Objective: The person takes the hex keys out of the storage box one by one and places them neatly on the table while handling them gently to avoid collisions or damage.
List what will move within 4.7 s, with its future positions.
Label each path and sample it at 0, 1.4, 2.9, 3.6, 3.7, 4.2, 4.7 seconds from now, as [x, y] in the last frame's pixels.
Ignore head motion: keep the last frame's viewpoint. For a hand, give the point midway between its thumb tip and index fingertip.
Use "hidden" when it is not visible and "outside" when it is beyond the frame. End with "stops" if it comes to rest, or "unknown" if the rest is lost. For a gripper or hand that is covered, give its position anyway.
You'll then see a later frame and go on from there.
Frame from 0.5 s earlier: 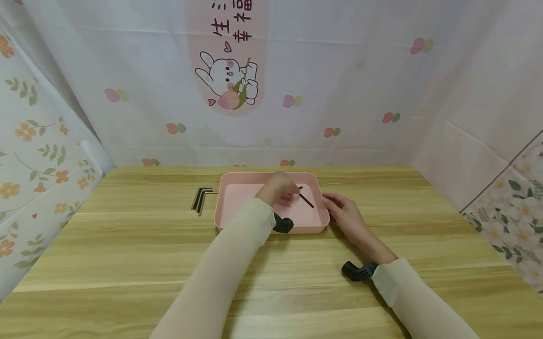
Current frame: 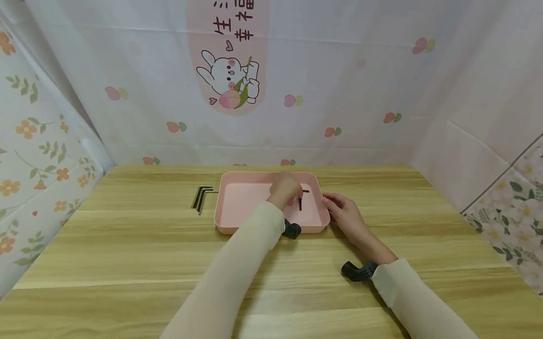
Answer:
black L-shaped hex key: [300, 199] [294, 202] [257, 189] [227, 184] [224, 182] [209, 184] [195, 189]
left hand: [303, 192] [298, 192] [267, 182] [236, 173] [231, 172] [217, 174] [200, 181]

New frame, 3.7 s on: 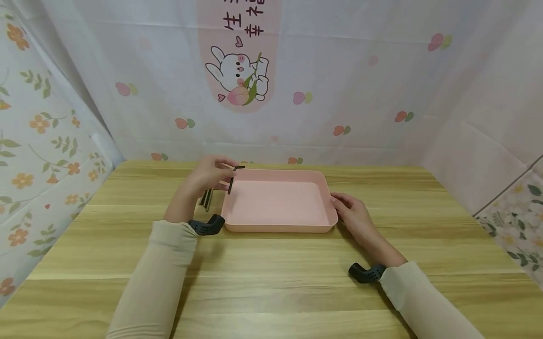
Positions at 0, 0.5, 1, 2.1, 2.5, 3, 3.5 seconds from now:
black L-shaped hex key: [232, 180] [217, 181] [203, 186] stops
left hand: [239, 169] [225, 171] [208, 178] [207, 182] stops

